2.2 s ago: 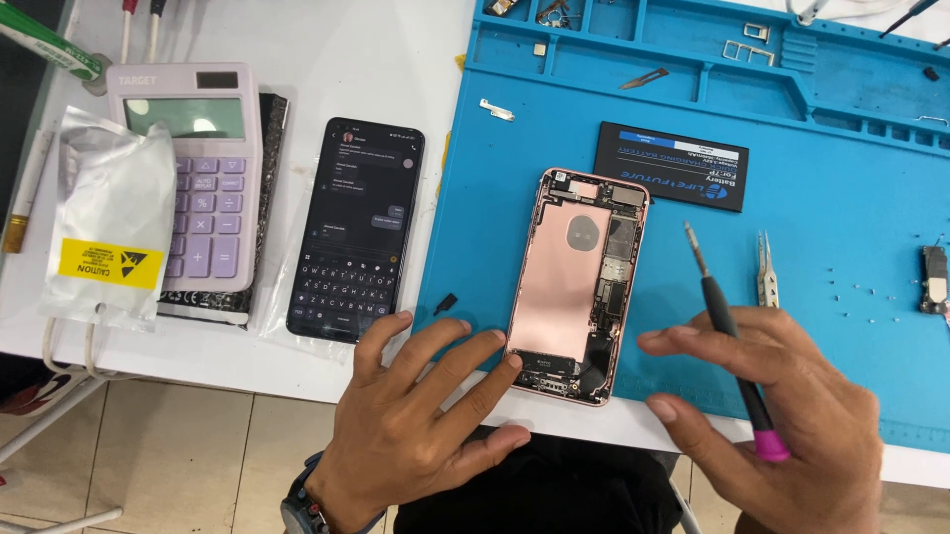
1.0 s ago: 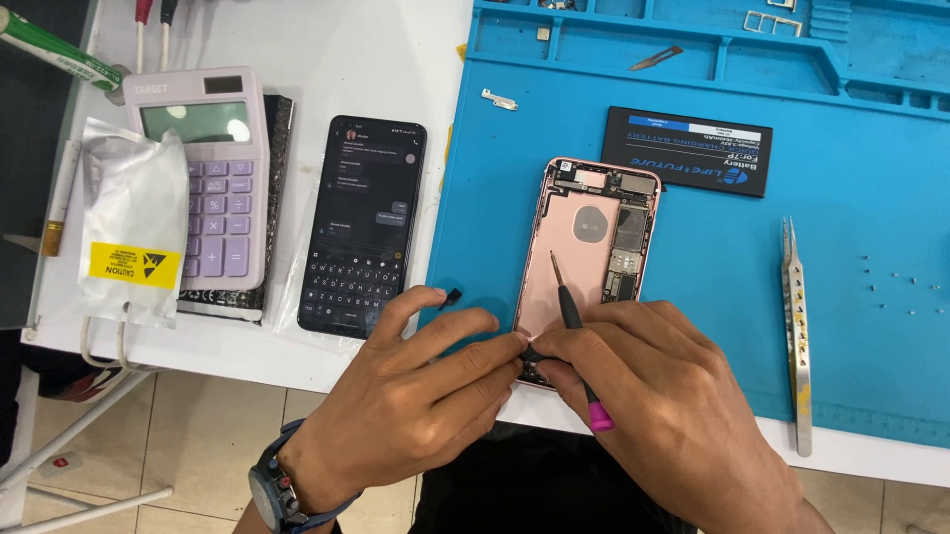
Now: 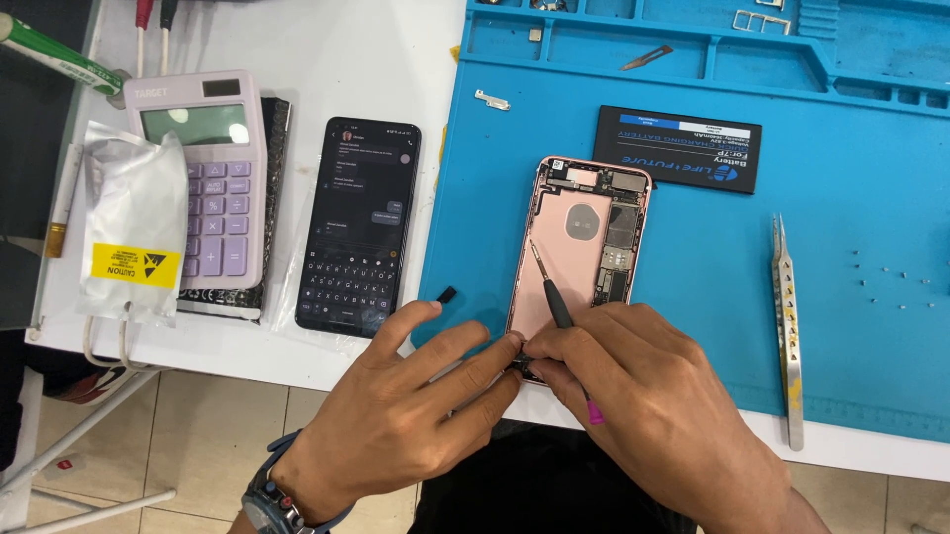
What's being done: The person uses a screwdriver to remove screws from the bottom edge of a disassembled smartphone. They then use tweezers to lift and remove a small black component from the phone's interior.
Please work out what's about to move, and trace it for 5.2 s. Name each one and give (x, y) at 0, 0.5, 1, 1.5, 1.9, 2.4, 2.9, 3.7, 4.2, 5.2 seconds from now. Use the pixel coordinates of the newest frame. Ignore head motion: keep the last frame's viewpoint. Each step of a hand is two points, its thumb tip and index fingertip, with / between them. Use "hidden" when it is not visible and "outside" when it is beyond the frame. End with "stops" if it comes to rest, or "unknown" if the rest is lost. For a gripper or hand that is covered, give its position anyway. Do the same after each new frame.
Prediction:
black precision screwdriver with magenta cap: (566, 326) (564, 326) (564, 328) (562, 327) (561, 326) (563, 328) (564, 327) (738, 376) outside outside
left hand: (506, 387)/(510, 379) (508, 387)/(512, 379) (518, 398)/(518, 376) (522, 388)/(519, 372) (516, 385)/(516, 371) (509, 386)/(516, 365) (506, 394)/(517, 368) (501, 393)/(516, 370) (522, 379)/(535, 361) (547, 394)/(565, 347)
right hand: (537, 362)/(540, 351) (536, 360)/(543, 351) (541, 358)/(540, 351) (538, 354)/(542, 353) (534, 354)/(543, 353) (537, 356)/(545, 357) (538, 355)/(545, 356) (655, 424)/(680, 400) outside outside

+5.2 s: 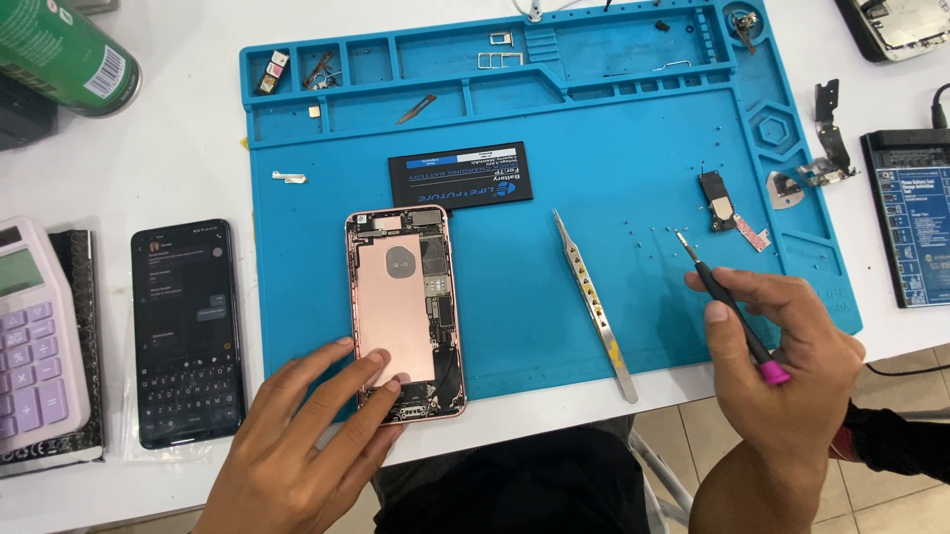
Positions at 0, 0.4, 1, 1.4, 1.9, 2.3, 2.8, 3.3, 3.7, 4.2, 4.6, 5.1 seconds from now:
black precision screwdriver with magenta cap: (732, 309) (687, 284) (638, 362) (483, 428) (471, 431) (470, 432) (471, 434) (479, 420) (492, 383) (473, 378) (434, 383) (415, 380)
left hand: (401, 428)/(398, 380) (416, 419)/(408, 371) (394, 410)/(362, 383) (361, 435)/(340, 399) (349, 422)/(338, 411) (348, 421)/(343, 411) (350, 423)/(345, 413) (346, 425)/(342, 416) (352, 429)/(338, 411) (359, 432)/(324, 391) (371, 425)/(337, 396) (396, 442)/(367, 402)
right hand: (714, 297)/(724, 277) (673, 275)/(674, 258) (623, 368)/(628, 339) (450, 432)/(458, 405) (441, 439)/(449, 413) (439, 444)/(444, 413) (438, 445)/(446, 417) (445, 426)/(452, 399) (459, 389)/(477, 348) (445, 388)/(500, 316) (414, 396)/(452, 364) (403, 393)/(420, 367)

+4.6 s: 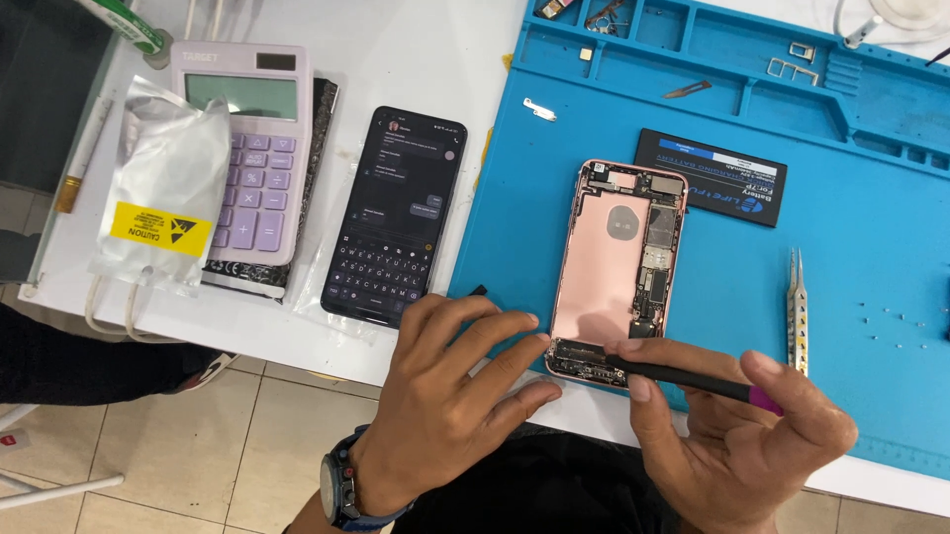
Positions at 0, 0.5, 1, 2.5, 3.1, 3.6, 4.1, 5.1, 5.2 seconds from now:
black precision screwdriver with magenta cap: (686, 378) (677, 369) (658, 370) (585, 351) (588, 334) (595, 344) (586, 346) outside outside
left hand: (562, 386)/(541, 344) (575, 412)/(558, 361) (575, 413)/(557, 361) (568, 439)/(556, 366) outside (554, 396)/(553, 323) (565, 391)/(554, 310) (601, 391)/(609, 337) (602, 388)/(609, 339)
right hand: (634, 379)/(745, 372) (626, 372)/(726, 363) (616, 380)/(709, 360) (580, 366)/(579, 299) (597, 344)/(572, 318) (584, 361)/(633, 334) (571, 360)/(597, 337) outside outside

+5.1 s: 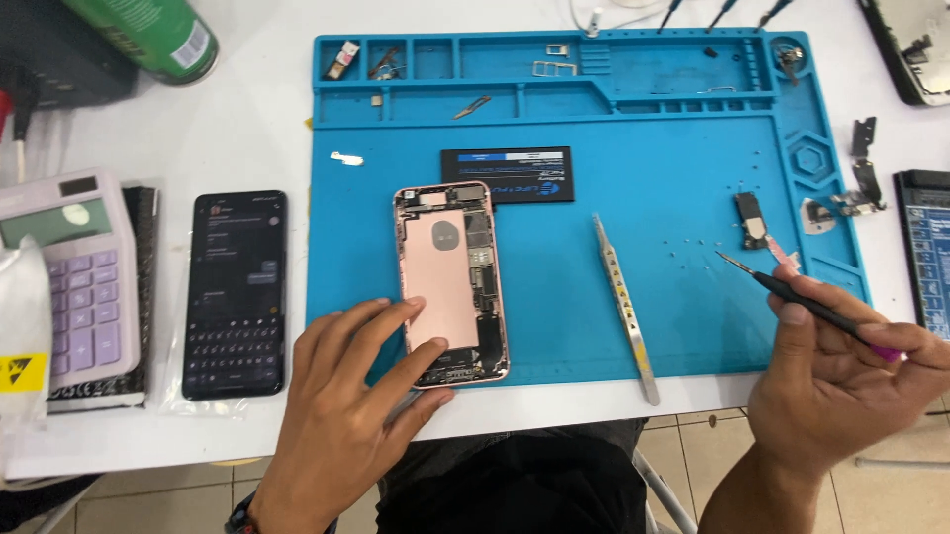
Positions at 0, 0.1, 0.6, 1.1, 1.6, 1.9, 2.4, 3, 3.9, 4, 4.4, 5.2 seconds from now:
black precision screwdriver with magenta cap: (807, 304) (795, 299) (761, 290) (575, 369) (507, 378) (503, 379) (501, 380) (502, 366) (435, 372) (435, 372) (403, 378) (385, 371)
left hand: (451, 392)/(442, 343) (454, 389)/(447, 344) (456, 396)/(448, 338) (413, 400)/(401, 367) (390, 397)/(370, 378) (375, 392)/(370, 379) (375, 385)/(372, 377) (388, 404)/(378, 371) (397, 396)/(395, 353) stops
right hand: (800, 295)/(871, 329) (782, 295)/(854, 332) (746, 288)/(809, 313) (570, 369)/(631, 365) (504, 373)/(557, 370) (502, 377)/(552, 371) (495, 378)/(547, 373) (502, 365)/(564, 341) (441, 386)/(446, 363) (442, 385)/(446, 366) (422, 387)/(403, 372) (379, 393)/(377, 360)

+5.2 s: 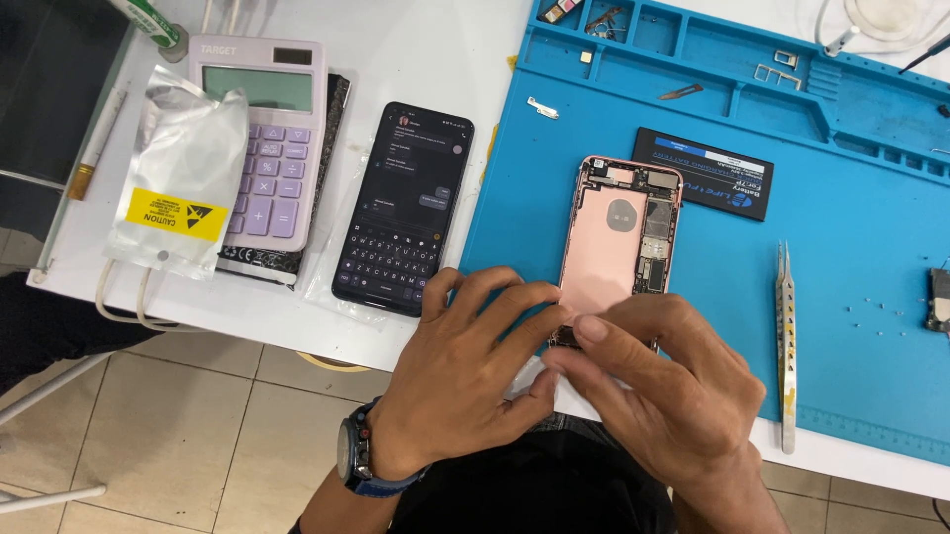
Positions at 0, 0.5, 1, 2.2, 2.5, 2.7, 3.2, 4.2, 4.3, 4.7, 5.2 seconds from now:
black precision screwdriver with magenta cap: (579, 334) (585, 335) (583, 340) outside outside outside outside (785, 373) (782, 373) (758, 381) (744, 382)
left hand: (557, 366)/(562, 316) (560, 366)/(562, 315) (560, 363)/(563, 316) (620, 358)/(631, 324) (626, 372)/(632, 328) (623, 374)/(632, 329) (632, 368)/(625, 335) (347, 342)/(146, 257) (243, 326)/(38, 273) (637, 397)/(627, 355) (637, 383)/(633, 371)
right hand: (553, 353)/(589, 322) (560, 340)/(601, 321) (577, 354)/(596, 331) outside outside outside outside (781, 361)/(887, 381) (783, 362)/(883, 377) (772, 378)/(847, 362) (750, 383)/(833, 369)

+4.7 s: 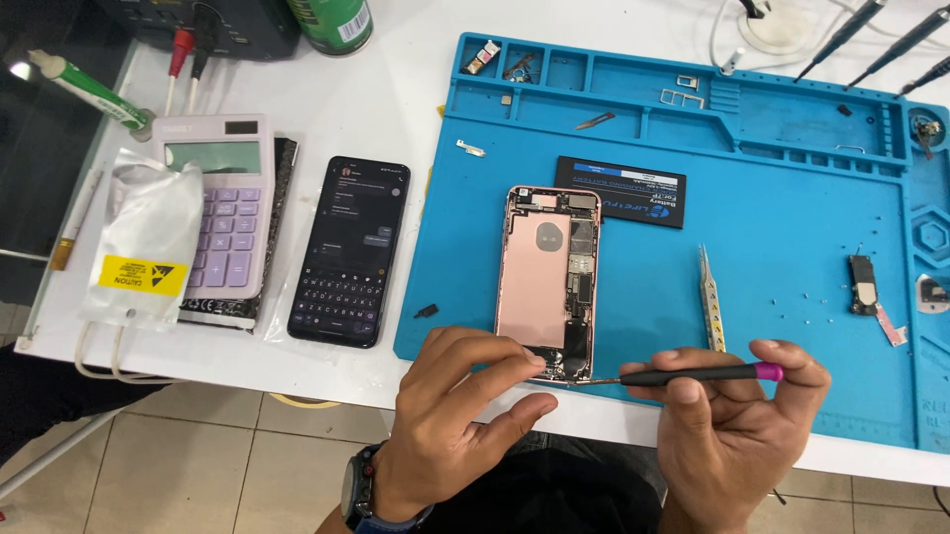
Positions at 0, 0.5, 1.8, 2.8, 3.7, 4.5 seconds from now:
black precision screwdriver with magenta cap: (677, 377) (662, 379) (661, 389) (644, 374) (655, 370) (660, 372)
left hand: (552, 401)/(540, 362) (557, 389)/(548, 377) (556, 392)/(542, 381) (570, 388)/(539, 360) (565, 384)/(539, 364) (562, 375)/(548, 370)
right hand: (686, 372)/(752, 350) (665, 379)/(738, 358) (660, 390)/(743, 376) (631, 382)/(713, 395) (641, 369)/(722, 372) (648, 377)/(731, 366)

